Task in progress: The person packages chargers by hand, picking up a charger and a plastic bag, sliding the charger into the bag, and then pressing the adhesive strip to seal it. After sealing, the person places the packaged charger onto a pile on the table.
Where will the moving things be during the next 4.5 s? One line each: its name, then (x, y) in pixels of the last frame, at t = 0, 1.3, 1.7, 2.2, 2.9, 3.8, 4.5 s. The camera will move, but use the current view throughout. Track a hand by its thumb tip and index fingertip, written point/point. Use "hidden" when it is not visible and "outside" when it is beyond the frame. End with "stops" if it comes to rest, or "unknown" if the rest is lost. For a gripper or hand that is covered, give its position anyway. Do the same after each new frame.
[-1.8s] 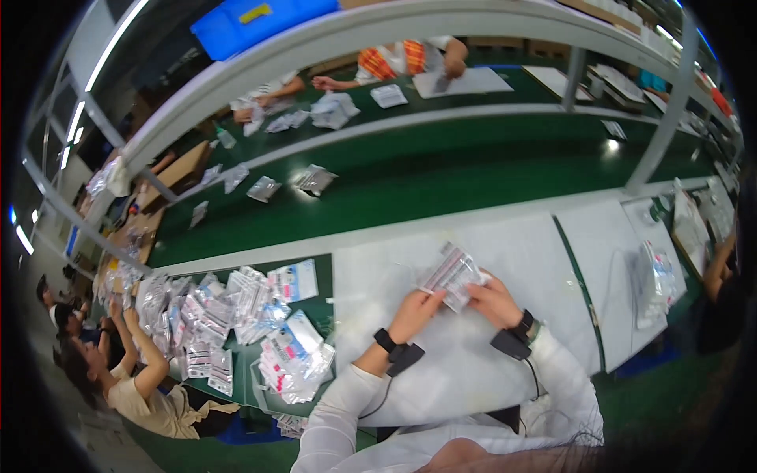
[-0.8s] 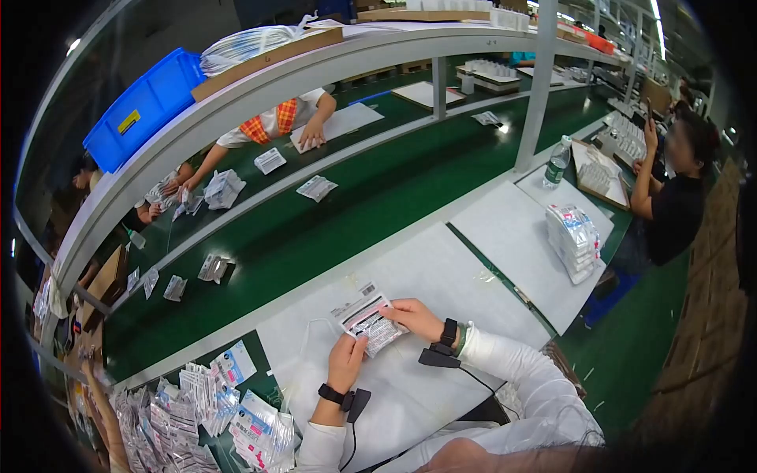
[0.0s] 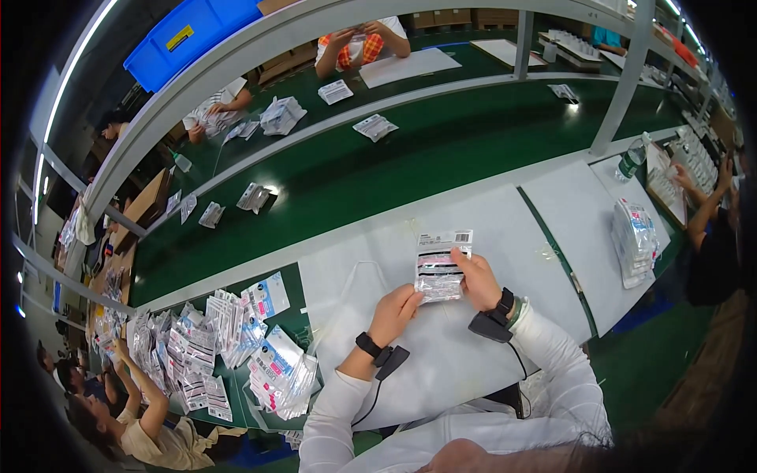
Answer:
printed silver plastic pouch: (442, 265) (425, 293) (415, 286) (407, 282) (408, 281) (413, 287) (422, 290)
left hand: (417, 295)/(418, 301) (406, 284)/(413, 280) (393, 280)/(402, 275) unknown
right hand: (455, 249)/(439, 258) (435, 282)/(426, 283) (435, 284)/(426, 279) (434, 287)/(432, 285) (430, 298)/(431, 292) (430, 294)/(421, 285) (435, 284)/(429, 281)

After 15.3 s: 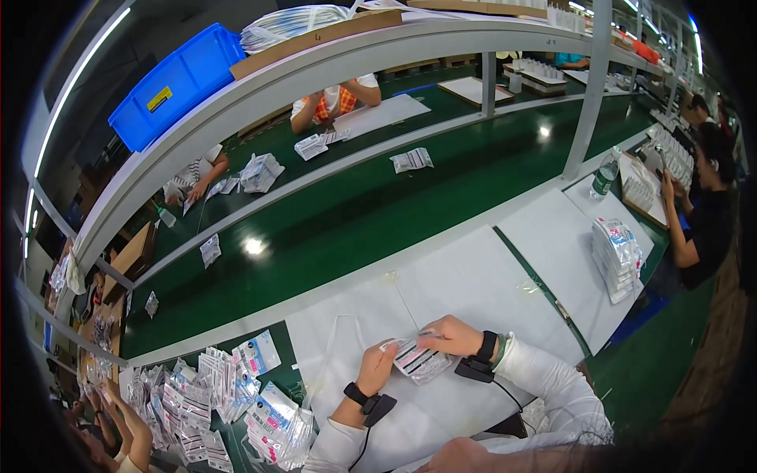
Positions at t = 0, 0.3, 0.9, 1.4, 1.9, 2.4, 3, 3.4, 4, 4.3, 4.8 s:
printed silver plastic pouch: (419, 357) (418, 356) (418, 354) (416, 355) (417, 356) (421, 353) (419, 340) (402, 325) (406, 325) stops
left hand: (392, 344)/(402, 345) (395, 345)/(398, 352) (386, 342)/(386, 355) (383, 344)/(388, 352) (385, 344)/(392, 342) (387, 350)/(394, 344) (409, 357)/(411, 350) (394, 345)/(397, 342) (402, 348)/(406, 346) stops
right hand: (417, 343)/(418, 342) (418, 341)/(421, 343) (417, 340)/(420, 344) (415, 340)/(420, 344) (415, 342)/(420, 344) (417, 339)/(421, 340) (423, 319)/(423, 327) (417, 319)/(421, 323) (426, 309)/(431, 316) stops

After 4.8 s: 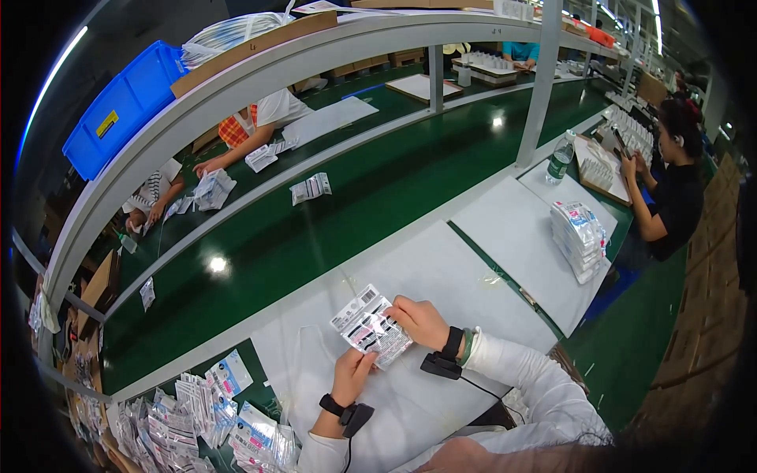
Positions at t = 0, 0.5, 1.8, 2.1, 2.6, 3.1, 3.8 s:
printed silver plastic pouch: (371, 326) (359, 326) (359, 308) (353, 311) (357, 315) (356, 318) (357, 327)
left hand: (372, 353)/(376, 353) (350, 348)/(355, 336) (350, 345)/(362, 339) (353, 345)/(361, 347) (350, 345)/(360, 346) (353, 347)/(359, 344) (355, 351)/(360, 340)
right hand: (389, 311)/(394, 314) (384, 333)/(375, 332) (388, 332)/(392, 334) (386, 328)/(393, 328) (384, 335)/(390, 337) (388, 333)/(399, 334) (387, 338)/(392, 342)

